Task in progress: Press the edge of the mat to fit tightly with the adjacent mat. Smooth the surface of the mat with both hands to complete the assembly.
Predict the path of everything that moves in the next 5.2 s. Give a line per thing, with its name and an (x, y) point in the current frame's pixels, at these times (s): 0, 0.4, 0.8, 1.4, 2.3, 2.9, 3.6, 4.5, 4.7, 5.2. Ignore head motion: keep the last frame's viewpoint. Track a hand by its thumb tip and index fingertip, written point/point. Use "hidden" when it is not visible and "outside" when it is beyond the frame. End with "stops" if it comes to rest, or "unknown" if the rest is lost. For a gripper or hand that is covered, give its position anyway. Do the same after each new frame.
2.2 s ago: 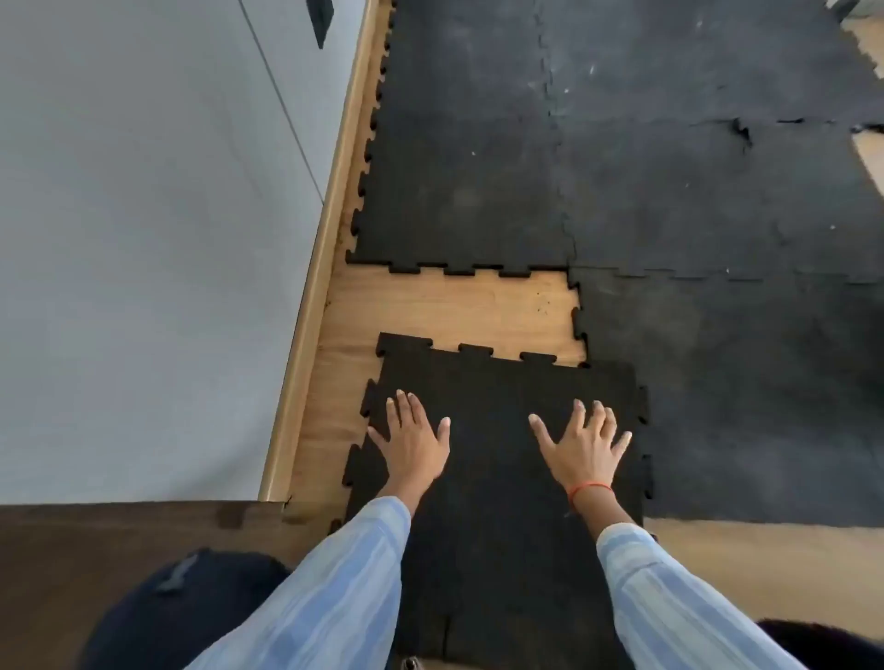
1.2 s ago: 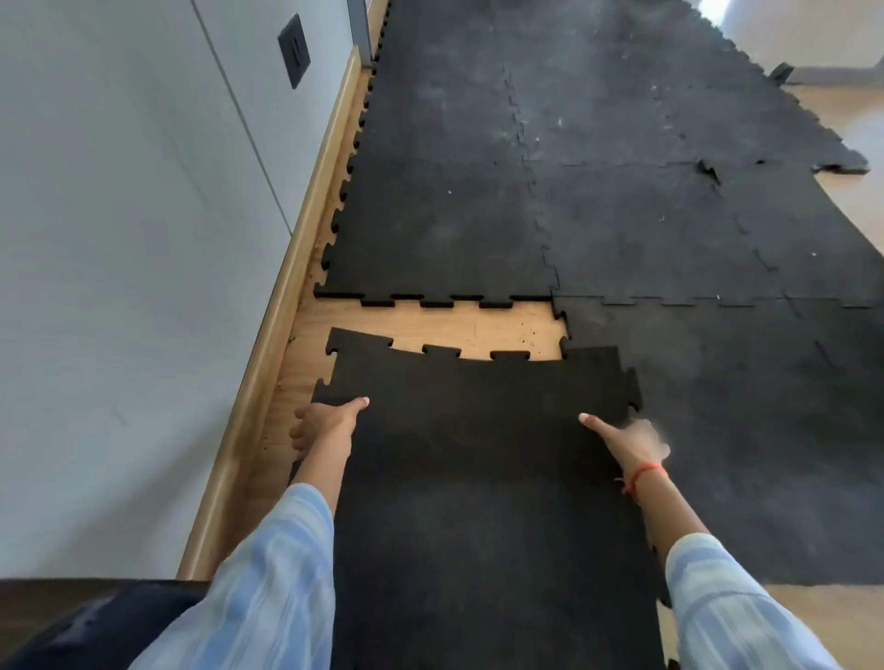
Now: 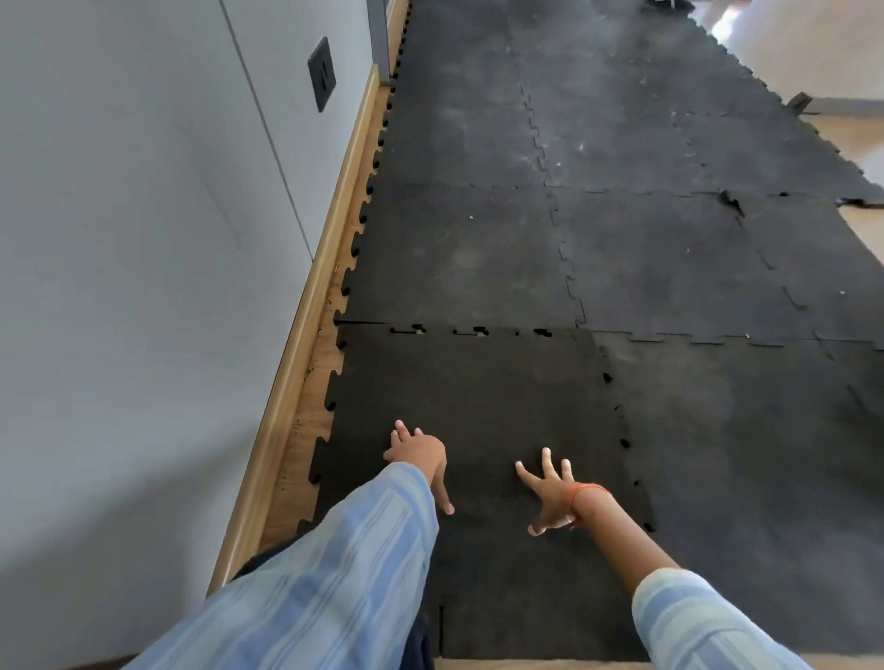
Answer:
black interlocking rubber mat: (467, 472) (483, 472) (502, 469) (491, 454) (483, 443) (478, 445) (472, 436) (466, 430) (463, 430) (457, 429)
left hand: (446, 503)/(422, 436) (472, 480)/(419, 427) (474, 472)/(408, 430) (437, 405)/(354, 378) (384, 339)/(330, 340) (392, 371)/(329, 354) (429, 366)/(388, 322) (431, 364)/(382, 321) (447, 371)/(412, 320) (490, 405)/(475, 336)
right hand: (529, 529)/(517, 461) (531, 472)/(537, 399) (542, 478)/(526, 411) (539, 406)/(603, 368) (553, 364)/(611, 390) (550, 383)/(592, 394) (472, 366)/(492, 327) (472, 377)/(483, 329) (481, 373)/(517, 324) (523, 363)/(563, 327)

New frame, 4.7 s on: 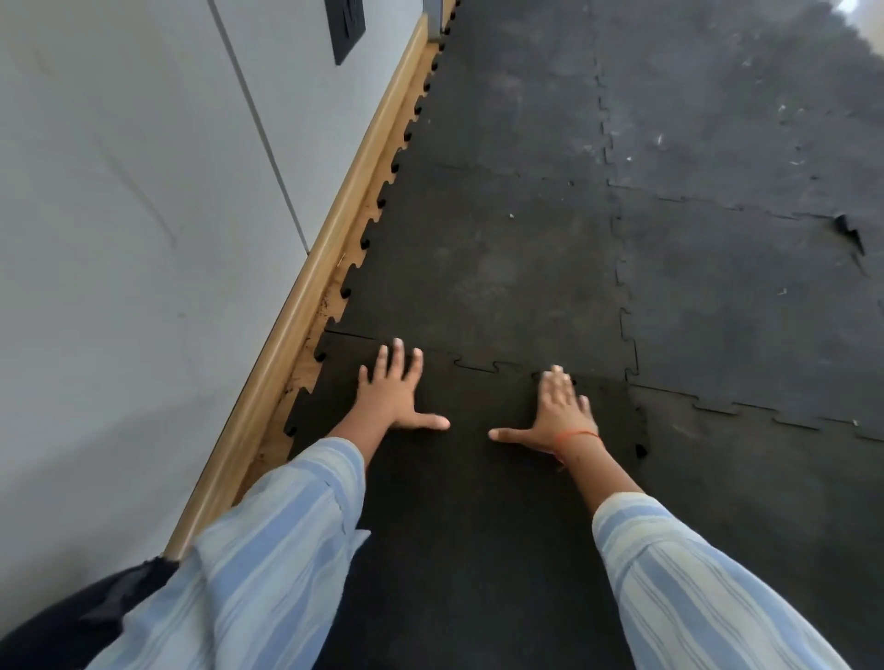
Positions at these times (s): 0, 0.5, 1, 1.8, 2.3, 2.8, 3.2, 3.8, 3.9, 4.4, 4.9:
black interlocking rubber mat: (456, 514) (447, 510) (452, 511) (451, 517) (451, 509) (447, 518) (446, 526) (442, 544) (440, 541) (440, 541) (439, 533)
left hand: (450, 422)/(417, 346) (497, 475)/(492, 378) (538, 449)/(499, 380) (545, 442)/(511, 378) (558, 441)/(529, 384) (556, 449)/(529, 395) stops
right hand: (492, 432)/(548, 369) (548, 426)/(607, 380) (576, 451)/(640, 428) (608, 444)/(637, 421) (611, 490)/(648, 461) (625, 518)/(635, 501) (633, 557)/(635, 542) (642, 669)/(659, 650) outside/(659, 657) outside/(658, 652) (599, 613)/(632, 583)

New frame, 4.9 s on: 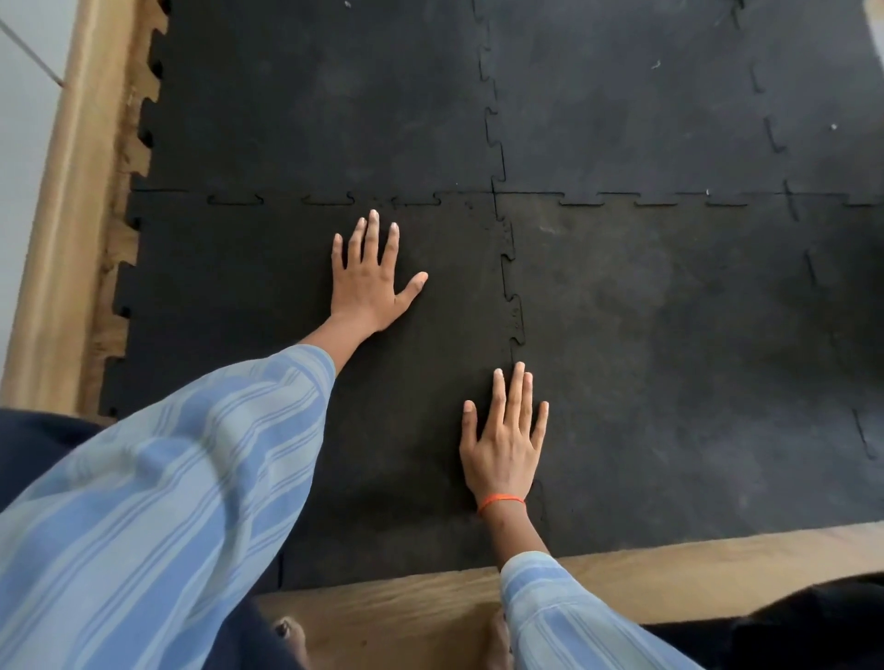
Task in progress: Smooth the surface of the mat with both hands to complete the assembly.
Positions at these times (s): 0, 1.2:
right hand: (473, 404)/(503, 375) (471, 252)/(503, 221)

